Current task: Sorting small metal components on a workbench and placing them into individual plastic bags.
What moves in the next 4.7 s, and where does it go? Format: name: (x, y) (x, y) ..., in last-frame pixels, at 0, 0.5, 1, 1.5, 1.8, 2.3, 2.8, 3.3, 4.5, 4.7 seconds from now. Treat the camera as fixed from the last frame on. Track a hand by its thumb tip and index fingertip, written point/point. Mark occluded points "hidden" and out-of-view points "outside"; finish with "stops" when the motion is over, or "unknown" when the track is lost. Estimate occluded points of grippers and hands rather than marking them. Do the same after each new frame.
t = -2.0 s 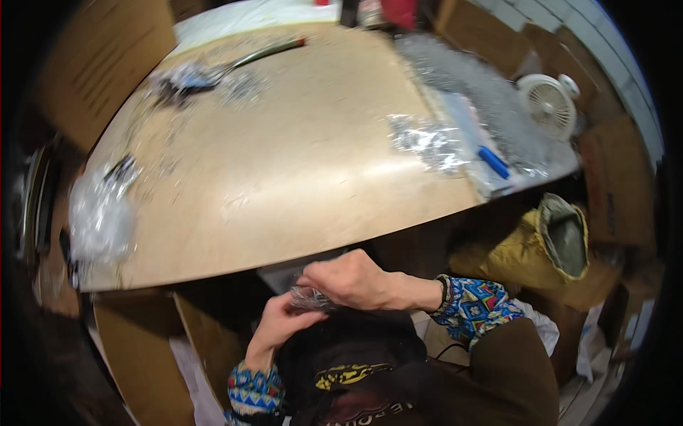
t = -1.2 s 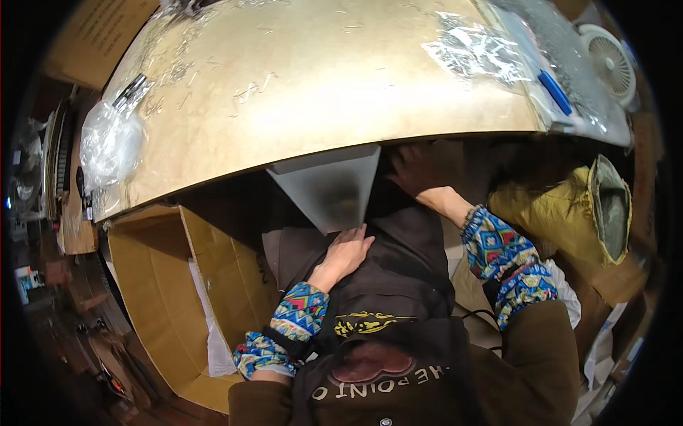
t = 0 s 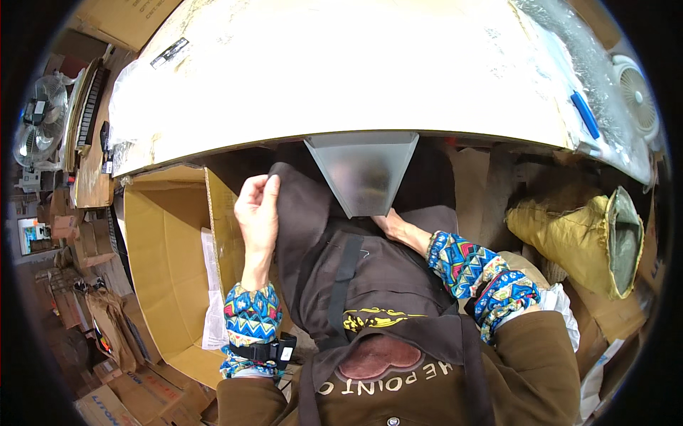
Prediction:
small clear plastic bag: hidden hidden hidden (164, 122) (251, 120) (279, 158) (336, 208) (374, 250) hidden hidden
scattered small metal pins: hidden hidden hidden hidden hidden hidden (280, 35) (280, 35) (255, 12) (290, 27)
left hand: (275, 178)/(274, 180) (336, 247)/(341, 238) (297, 115)/(294, 100) (186, 117)/(170, 109) (276, 153)/(265, 128) (292, 166)/(271, 134) (324, 189)/(326, 186) (341, 230)/(337, 239) (351, 213)/(355, 199) (352, 216)/(357, 204)
right hand: (360, 208)/(358, 213) (365, 256)/(368, 248) (363, 216)/(357, 201) (283, 94)/(274, 67) (291, 157)/(262, 125) (308, 161)/(303, 153) (347, 187)/(352, 181) (368, 212)/(365, 221) (229, 24)/(228, 14) (266, 40)/(261, 26)

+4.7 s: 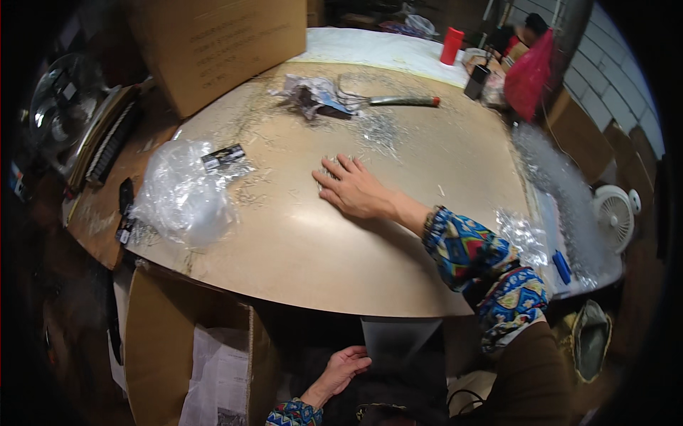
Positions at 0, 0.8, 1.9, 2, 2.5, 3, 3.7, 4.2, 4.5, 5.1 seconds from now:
small clear plastic bag: hidden (375, 376) (372, 362) (372, 366) (377, 371) (371, 385) (498, 232) hidden hidden hidden
stack of clear bags filled with metal pins: (523, 236) (523, 236) (523, 236) (523, 236) (523, 236) (523, 236) (523, 236) (503, 245) (512, 253) (515, 242)
scattered small metal pins: (339, 179) (395, 242) (373, 355) hidden hidden hidden hidden hidden hidden hidden
left hand: (367, 359)/(369, 349) (357, 356)/(366, 352) (377, 369)/(380, 356) (377, 371)/(380, 357) (381, 380)/(390, 365) (373, 391)/(381, 373) (381, 360)/(391, 337) (474, 259)/(479, 201) (493, 267)/(513, 204) (490, 255)/(514, 198)
right hand: (323, 194)/(318, 173) (411, 215)/(411, 194) (392, 367)/(391, 360) (392, 365)/(391, 358) (392, 375)/(387, 357) (391, 383)/(389, 355) (501, 215)/(502, 223) (535, 240)/(535, 245) (521, 241)/(518, 239) (522, 261)/(525, 240)

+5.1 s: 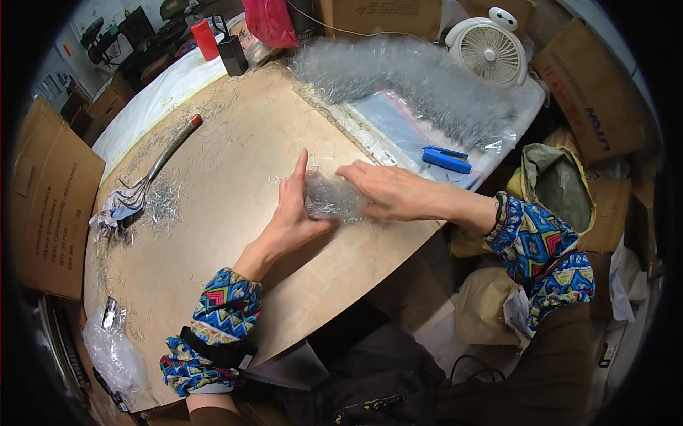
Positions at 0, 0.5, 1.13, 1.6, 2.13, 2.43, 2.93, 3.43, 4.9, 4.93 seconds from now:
stack of clear bags filled with metal pins: (336, 198) (355, 102) (361, 94) (356, 97) (376, 91) (363, 97) (361, 94) hidden hidden hidden
tangled clump of metal pins: (160, 206) (160, 206) (160, 206) (160, 206) (160, 206) (160, 206) (160, 206) (160, 206) (188, 212) (192, 215)
left hand: (331, 223)/(303, 153) (342, 124)/(333, 74) (353, 107)/(323, 72) (340, 121)/(312, 81) (370, 114)/(347, 68) (348, 126)/(320, 83) (391, 150)/(406, 128) (317, 200)/(313, 174) (218, 284)/(207, 262) (219, 289)/(208, 267)
right hand: (367, 205)/(351, 183) (381, 115)/(363, 96) (381, 88)/(363, 68) (392, 138)/(374, 119) (381, 93)/(384, 95) (378, 145)/(376, 139) (384, 109)/(380, 108) (344, 157)/(331, 140) (163, 185)/(165, 181) (167, 186)/(170, 183)

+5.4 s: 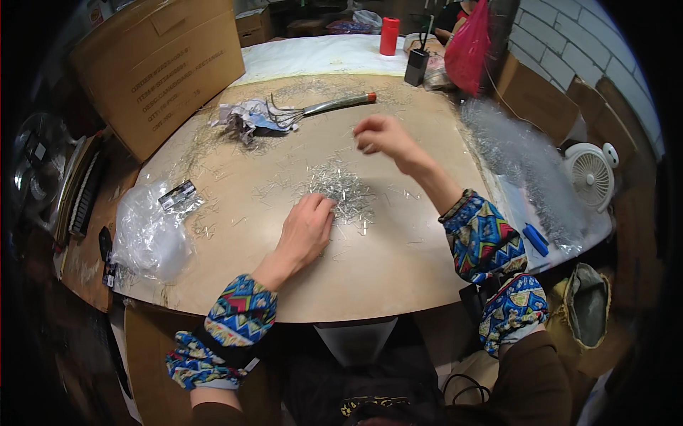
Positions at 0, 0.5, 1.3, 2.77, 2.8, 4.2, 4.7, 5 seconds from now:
tangled clump of metal pins: (337, 192) (318, 201) (305, 202) (335, 203) (336, 201) (327, 211) (335, 227) (331, 234)
left hand: (329, 219)/(330, 207) (309, 217)/(313, 202) (287, 214)/(282, 195) (322, 189)/(325, 173) (322, 182)/(326, 167) (300, 180)/(296, 160) (314, 215)/(312, 199) (309, 239)/(307, 218)
right hand: (360, 130)/(356, 128) (325, 204)/(328, 180) (323, 208)/(321, 187) (344, 178)/(341, 167) (342, 188)/(339, 175) (335, 195)/(331, 176) (354, 216)/(348, 199) (361, 226)/(357, 206)

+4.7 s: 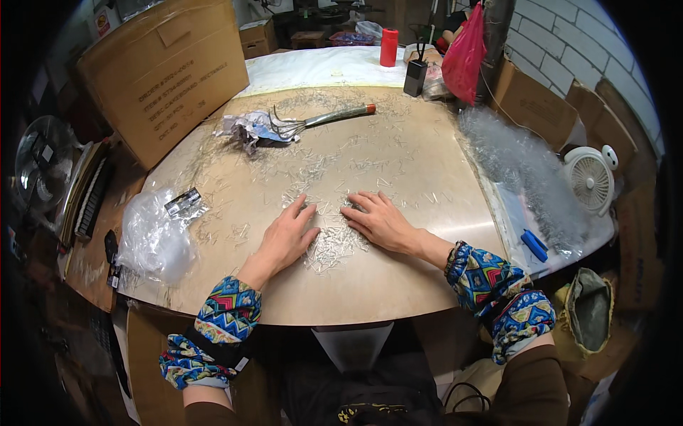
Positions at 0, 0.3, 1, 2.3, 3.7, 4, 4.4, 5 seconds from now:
tangled clump of metal pins: (333, 234) (328, 242) (310, 243) (338, 245) (338, 245) (342, 223) (345, 242) (342, 228)
small clear plastic bag: hidden hidden hidden (236, 289) (362, 382) (352, 376) (360, 384) (357, 377)
left hand: (312, 223)/(311, 207) (308, 245)/(306, 225) (266, 271)/(239, 253) (267, 314)/(260, 294) (339, 372)/(336, 369) (334, 364)/(330, 357) (333, 367)/(346, 361) (353, 374)/(360, 365)
right hand: (351, 224)/(346, 207) (358, 233)/(354, 214) (352, 256)/(342, 237) (306, 334)/(291, 311) (384, 376)/(382, 371) (335, 266)/(330, 246) (361, 282)/(355, 265) (331, 318)/(335, 285)

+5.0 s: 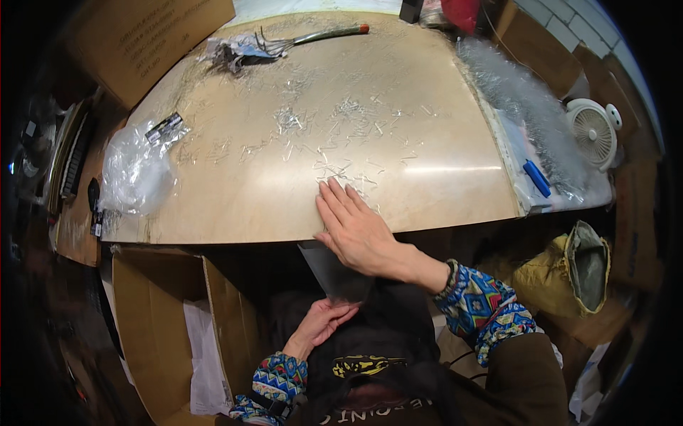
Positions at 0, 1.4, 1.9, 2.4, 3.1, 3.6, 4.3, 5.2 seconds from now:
tangled clump of metal pins: (331, 133) (317, 119) (317, 119) (317, 119) (317, 119) (317, 119) (317, 119) (333, 114)
small clear plastic bag: (350, 309) (345, 306) (333, 312) (412, 200) (490, 163) stops
small clear plastic bag: hidden hidden hidden hidden (169, 191) (283, 229) (343, 327) (344, 313)
left hand: (346, 306)/(353, 297) (353, 317)/(360, 302) (342, 324)/(349, 300) (347, 284)/(352, 260) (193, 191)/(174, 180) (278, 239)/(280, 231) (320, 318)/(318, 313) (326, 297)/(329, 294)
right hand: (319, 235)/(323, 196) (354, 294)/(342, 280) (352, 310)/(342, 278) (421, 192)/(425, 190) (452, 166)/(454, 150) (311, 242)/(299, 227) (365, 319)/(364, 313) (287, 146)/(290, 127)

